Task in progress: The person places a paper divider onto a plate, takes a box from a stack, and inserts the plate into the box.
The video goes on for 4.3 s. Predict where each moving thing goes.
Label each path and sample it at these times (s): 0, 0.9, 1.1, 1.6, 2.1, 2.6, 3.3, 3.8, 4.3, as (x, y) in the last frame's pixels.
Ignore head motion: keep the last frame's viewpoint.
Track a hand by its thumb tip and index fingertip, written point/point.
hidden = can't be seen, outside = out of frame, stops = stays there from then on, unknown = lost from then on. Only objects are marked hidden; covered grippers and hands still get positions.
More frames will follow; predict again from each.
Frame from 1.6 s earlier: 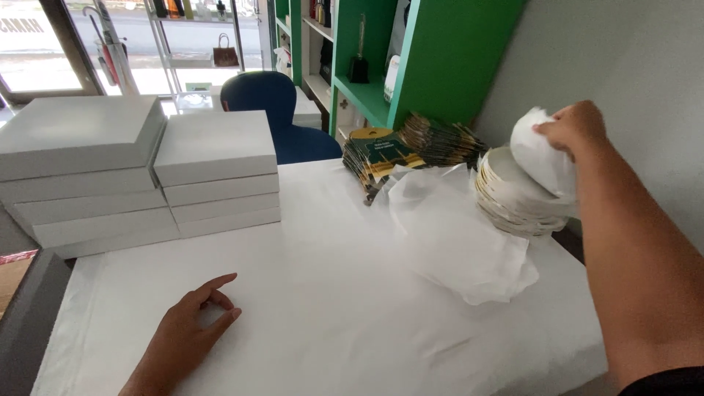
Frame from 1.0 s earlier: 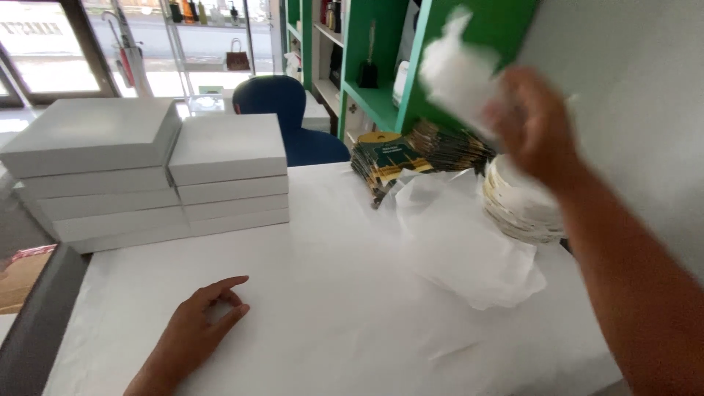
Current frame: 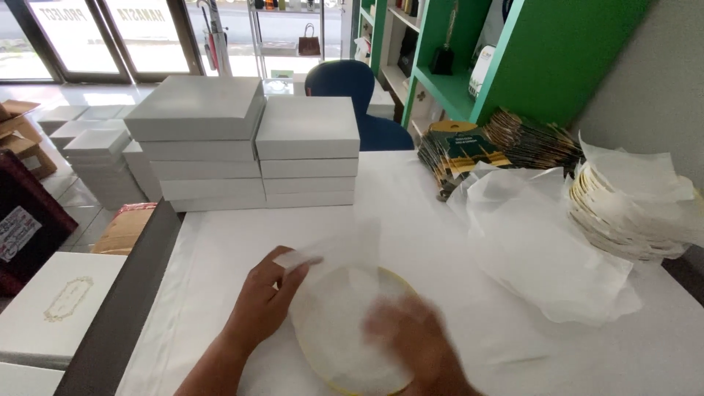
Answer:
white plate with yellow rim: (357, 330) (357, 330) (360, 322) (368, 269) (403, 222) stops
translucent white paper sheet: (347, 291) (555, 249) (541, 241) stops
translucent white paper divider: hidden hidden hidden (358, 360) (358, 360) (369, 320) (348, 254) (354, 252) (348, 242)
left hand: (304, 264)/(286, 298) (309, 299)/(285, 308) (306, 285)/(296, 302) (270, 250)/(294, 267) (322, 299)/(287, 310) (310, 289)/(294, 307) (271, 246)/(275, 265) (284, 252)/(290, 264) (259, 241)/(267, 258)
right hand: (372, 381)/(366, 336) (572, 239)/(611, 229) (492, 237)/(500, 229) (405, 229)/(393, 242) (441, 235)/(436, 230) (432, 238)/(445, 237) (396, 253)/(396, 258) (421, 240)/(411, 233) (401, 250)/(404, 226)

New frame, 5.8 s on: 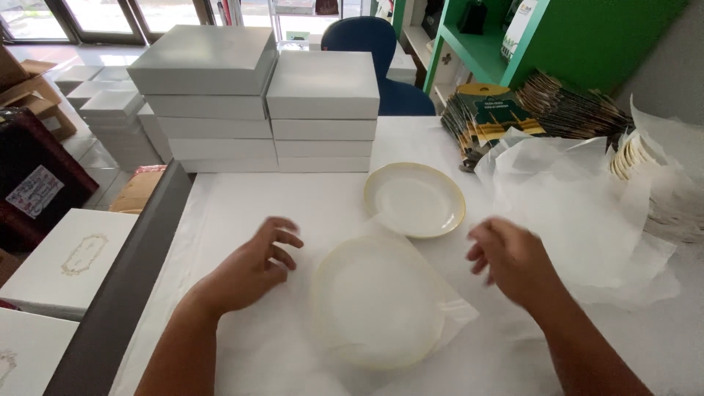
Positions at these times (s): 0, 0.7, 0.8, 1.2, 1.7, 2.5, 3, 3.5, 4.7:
white plate with yellow rim: (415, 200) (432, 174) (436, 179) (435, 217) (392, 277) (377, 296) stops
left hand: (277, 275)/(295, 232) (317, 248)/(326, 251) (322, 250)/(327, 255) (328, 247)/(322, 262) (314, 247)/(304, 261) (320, 251)/(321, 266) (319, 274)/(305, 291) (331, 250)/(313, 252) outside
right hand: (473, 226)/(468, 247) (476, 203)/(473, 197) (483, 208)/(477, 201) (495, 234)/(486, 223) (456, 270)/(436, 257) (440, 287)/(423, 265) (417, 266)/(402, 277) (430, 261)/(435, 283) (454, 207)/(458, 223)

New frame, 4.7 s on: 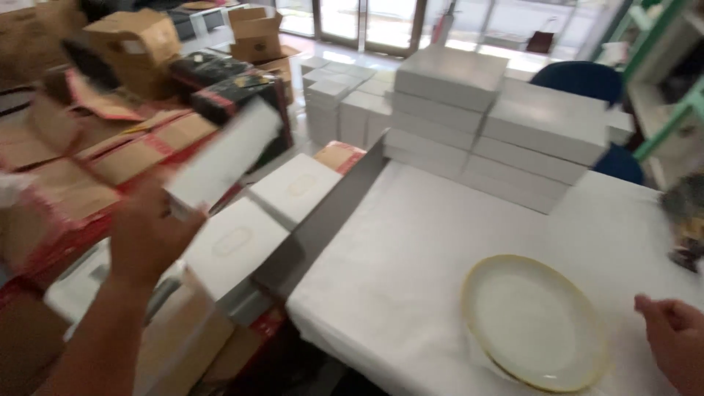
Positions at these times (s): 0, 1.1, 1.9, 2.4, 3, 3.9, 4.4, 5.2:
white box with gold emblem: (223, 157) (560, 233) (551, 242) (546, 233) (548, 241) (562, 242) (569, 252) (549, 240)
left hand: (200, 209)/(178, 181) (557, 254)/(525, 172) (540, 263)/(529, 225) (553, 278)/(549, 246) (536, 277)/(531, 231) (535, 243)/(512, 212) (530, 255)/(528, 233) (507, 206)/(510, 221)
right hand: (641, 296)/(639, 316) (588, 263)/(610, 220) (569, 270)/(589, 248) (550, 282)/(558, 244) (564, 290)/(567, 256) (586, 279)/(614, 243) (616, 267)/(615, 268) (584, 262)/(642, 240)

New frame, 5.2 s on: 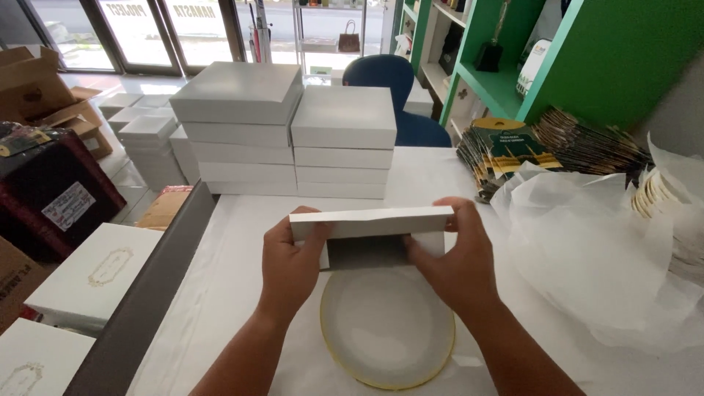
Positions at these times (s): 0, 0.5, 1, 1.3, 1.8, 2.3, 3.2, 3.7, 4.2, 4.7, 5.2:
white plate with yellow rim: (387, 321) (387, 321) (387, 321) (387, 321) (387, 321) (387, 321) (440, 338) (489, 334) (494, 330) (480, 313) (445, 276)
white plate with yellow rim: hidden hidden hidden hidden hidden hidden hidden (483, 337) (488, 333) (477, 320) hidden
white box with gold emblem: (372, 235) (369, 224) (379, 227) (387, 222) (388, 225) (387, 204) (410, 235) (427, 243) (429, 246) (454, 260) (468, 279)
left hand: (323, 218)/(335, 231) (311, 211)/(326, 229) (334, 241)/(317, 213) (293, 224)/(298, 215) (312, 264)/(342, 228) (331, 247)/(344, 211) (354, 270)/(379, 253) (384, 298)/(414, 266) (386, 301)/(419, 270) (408, 334)/(447, 316) outside/(477, 390)
right hand: (407, 243)/(437, 207) (451, 202)/(446, 194) (442, 215)/(430, 230) (458, 207)/(445, 221) (457, 200)/(448, 214) (439, 330)/(437, 314) (510, 345)/(494, 324) (559, 350)/(541, 342) (570, 349)/(557, 347) (533, 316)/(525, 308) (510, 302)/(489, 296)

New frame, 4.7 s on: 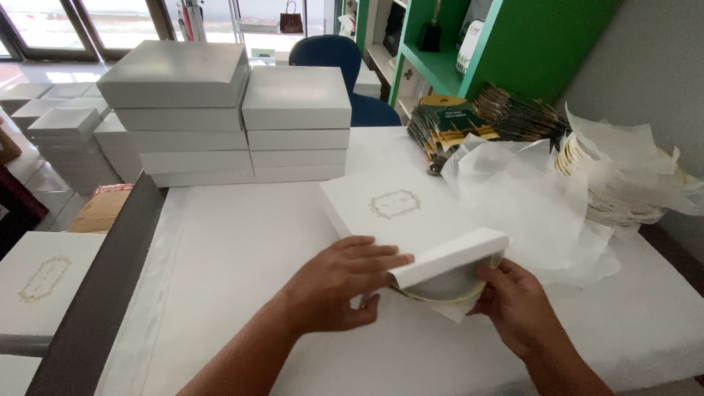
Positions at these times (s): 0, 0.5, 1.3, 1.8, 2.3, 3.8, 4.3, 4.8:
white plate with yellow rim: (435, 270) (401, 239) (335, 178) (343, 177) (348, 186) hidden hidden hidden
white box with gold emblem: (409, 225) (423, 240) (337, 181) (346, 204) (348, 208) (348, 215) (343, 218) (390, 280)
left hand: (373, 298)/(407, 276) outside/(436, 334) (307, 232)/(274, 200) (323, 215)/(299, 192) (305, 219)/(284, 188) (332, 213)/(315, 194) (326, 215)/(323, 211) (335, 304)/(335, 306)
right hand: (479, 269)/(472, 263) (460, 258)/(442, 256) (386, 212)/(431, 145) (360, 220)/(384, 193) (382, 205)/(405, 187) (377, 205)/(385, 199) (373, 216)/(374, 208) (466, 270)/(404, 287)

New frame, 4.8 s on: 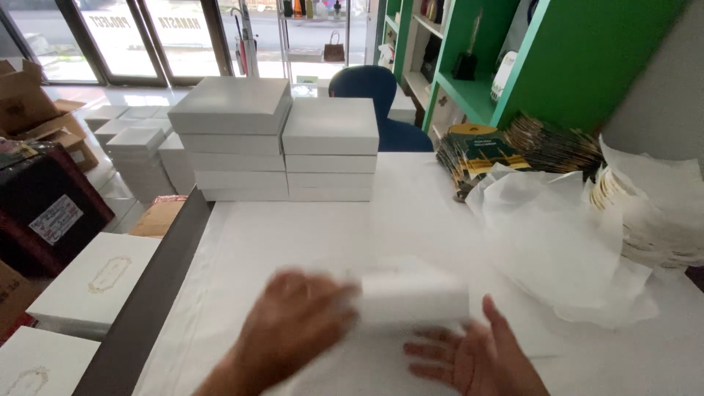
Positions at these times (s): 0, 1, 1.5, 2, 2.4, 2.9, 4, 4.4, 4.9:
white box with gold emblem: (401, 297) (344, 97) (324, 102) stops
left hand: (349, 315)/(349, 317) (356, 267)/(350, 230) (353, 274)/(351, 230) (352, 277)/(351, 235) (355, 279)/(354, 244) (347, 277)/(350, 247) stops
right hand: (485, 296)/(422, 308) (388, 96)/(395, 102) (362, 104)/(369, 115) (376, 106)/(376, 93) (377, 105)/(368, 95) (513, 160)/(521, 168) (618, 189)/(631, 191) (612, 182)/(637, 188) (615, 195)/(608, 194)

